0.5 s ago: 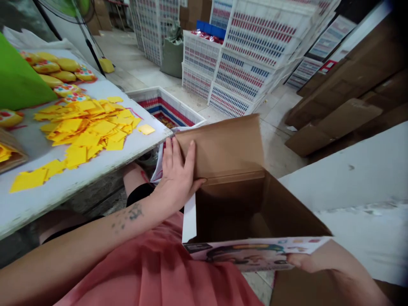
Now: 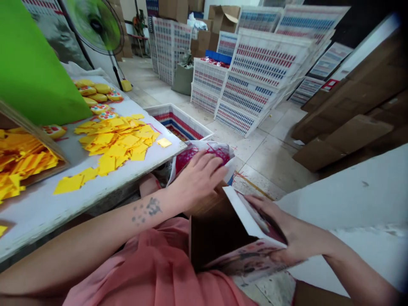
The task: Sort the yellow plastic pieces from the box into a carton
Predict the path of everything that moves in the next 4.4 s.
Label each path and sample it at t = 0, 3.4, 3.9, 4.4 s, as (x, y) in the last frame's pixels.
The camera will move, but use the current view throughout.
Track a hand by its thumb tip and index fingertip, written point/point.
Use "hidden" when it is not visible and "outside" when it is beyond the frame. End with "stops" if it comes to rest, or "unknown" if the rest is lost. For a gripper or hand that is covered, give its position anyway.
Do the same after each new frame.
small open printed carton: (229, 234) (97, 256) (102, 253) (115, 228)
left hand: (219, 188)/(221, 174) outside unknown
right hand: (275, 257)/(250, 196) (136, 235)/(132, 200) (119, 212)/(119, 214) (134, 201)/(136, 201)

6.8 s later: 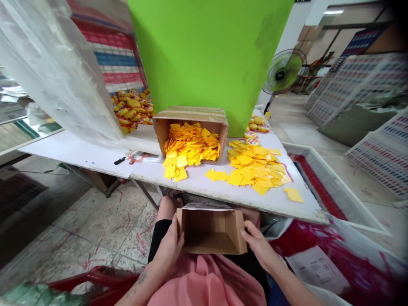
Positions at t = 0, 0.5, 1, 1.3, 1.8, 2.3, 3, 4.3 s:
small open printed carton: (210, 230) (212, 217) (207, 212) (209, 204) stops
pair of yellow plastic squares: (213, 175) (213, 175) (213, 175) (213, 175) (219, 173) (217, 169) (214, 166) (206, 200)
bunch of yellow plastic squares: hidden hidden hidden hidden hidden (248, 148) (245, 147) (224, 194)
left hand: (179, 229)/(175, 212) (182, 211)/(192, 204) unknown
right hand: (239, 228)/(237, 227) (245, 220)/(245, 226) (244, 208)/(244, 208) (241, 185)/(238, 177) (236, 178)/(230, 174) (254, 147)/(248, 144) (248, 142)/(252, 147) (234, 180)/(228, 176)

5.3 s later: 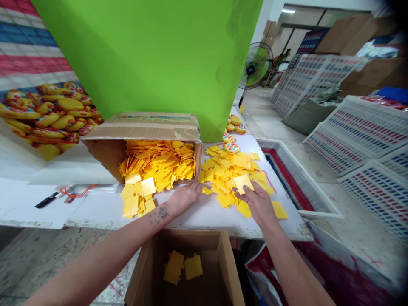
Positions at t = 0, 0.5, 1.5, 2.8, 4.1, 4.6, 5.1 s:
yellow plastic square: (205, 190) (197, 238) hidden hidden hidden hidden hidden
bunch of yellow plastic squares: (243, 184) (253, 200) (193, 270) hidden hidden hidden hidden
bunch of yellow plastic squares: hidden hidden hidden (248, 195) (227, 234) hidden hidden
bunch of yellow plastic squares: hidden hidden hidden (226, 196) (202, 236) hidden hidden
yellow plastic square: hidden hidden hidden hidden hidden (213, 191) (203, 189)
left hand: (192, 191)/(200, 187) (172, 232)/(197, 227) (204, 195)/(207, 193) (215, 196)/(222, 199) (210, 225)/(207, 227) (210, 196)/(215, 193) (197, 188)/(203, 184)
right hand: (242, 186)/(240, 180) (257, 203)/(253, 194) (222, 266)/(211, 246) (254, 204)/(253, 188) (237, 229)/(226, 222) (227, 206)/(218, 197) (238, 196)/(232, 184)

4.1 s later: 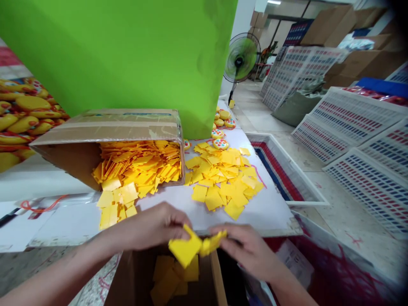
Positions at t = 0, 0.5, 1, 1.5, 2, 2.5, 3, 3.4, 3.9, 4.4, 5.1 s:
yellow plastic square: hidden (201, 192) (188, 192) hidden hidden hidden hidden hidden hidden hidden hidden
bunch of yellow plastic squares: hidden hidden hidden hidden (239, 199) (239, 210) hidden hidden hidden hidden hidden
bunch of yellow plastic squares: hidden hidden hidden hidden hidden (221, 196) (222, 194) (212, 176) (207, 173) hidden hidden
yellow plastic square: hidden hidden hidden hidden hidden hidden hidden (216, 198) (216, 198) (212, 200) (202, 268)
yellow plastic square: hidden hidden hidden hidden hidden hidden hidden hidden (198, 195) (198, 195) (192, 214)
left hand: (192, 234)/(192, 236) (198, 198)/(204, 193) (181, 192)/(188, 186) (195, 220)/(197, 224) (220, 199)/(222, 197) (217, 200)/(216, 199) (216, 196)/(219, 193) (209, 177)/(209, 176) (206, 173)/(203, 170) unknown
right hand: (223, 236)/(212, 228) (216, 206)/(207, 198) (226, 197)/(220, 184) (227, 219)/(227, 202) (243, 214)/(238, 200) (249, 215)/(245, 205) (244, 220)/(238, 210) (241, 211)/(237, 204) (224, 204)/(219, 194) (221, 207)/(212, 200) (216, 257)/(203, 250)

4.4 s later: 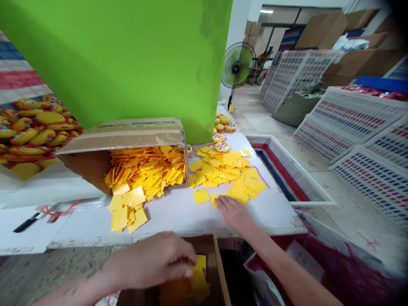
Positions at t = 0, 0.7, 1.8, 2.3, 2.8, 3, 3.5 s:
yellow plastic square: (215, 201) (208, 260) hidden hidden hidden hidden hidden
yellow plastic square: (201, 196) (196, 213) hidden hidden hidden hidden hidden
bunch of yellow plastic squares: hidden hidden (196, 189) (178, 273) hidden hidden hidden
bunch of yellow plastic squares: hidden hidden (209, 181) (201, 271) hidden hidden hidden
bunch of yellow plastic squares: hidden hidden hidden hidden (209, 177) (212, 182) (199, 272)
right hand: (225, 207)/(216, 200) (220, 251)/(209, 245) (209, 192)/(201, 187) (211, 255)/(196, 241) (210, 176)/(203, 170) (216, 177)/(208, 170) (212, 235)/(198, 223)

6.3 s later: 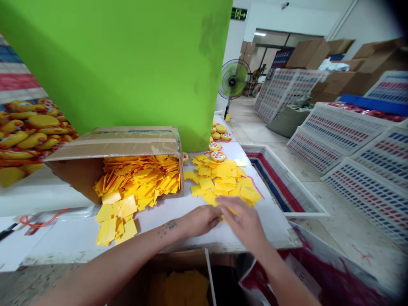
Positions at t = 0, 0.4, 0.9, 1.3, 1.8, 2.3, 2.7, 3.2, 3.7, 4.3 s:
yellow plastic square: (221, 217) (201, 206) (197, 203) (197, 203) (197, 203) (196, 202) (197, 203) (179, 251) hidden hidden
bunch of yellow plastic squares: hidden (220, 169) (180, 273) hidden hidden hidden hidden hidden hidden hidden
bunch of yellow plastic squares: hidden hidden hidden (230, 164) (230, 164) (188, 254) hidden hidden hidden hidden
bunch of yellow plastic squares: hidden hidden hidden hidden hidden hidden (212, 199) (205, 237) hidden hidden
yellow plastic square: hidden hidden hidden hidden hidden hidden hidden hidden (210, 198) (218, 220)
left hand: (218, 222)/(227, 221) (201, 207)/(201, 210) (198, 202)/(198, 202) (199, 202)/(200, 202) (199, 202)/(199, 202) (197, 201)/(198, 199) (198, 202)/(197, 199) (181, 243)/(190, 242) (199, 206)/(205, 198) (190, 216)/(193, 217)
right hand: (223, 207)/(215, 200) (220, 173)/(222, 162) (193, 259)/(184, 229) (226, 170)/(231, 156) (231, 167)/(229, 158) (200, 247)/(183, 241) (219, 208)/(205, 199) (215, 232)/(205, 221) (204, 215)/(202, 205) (221, 232)/(213, 222)

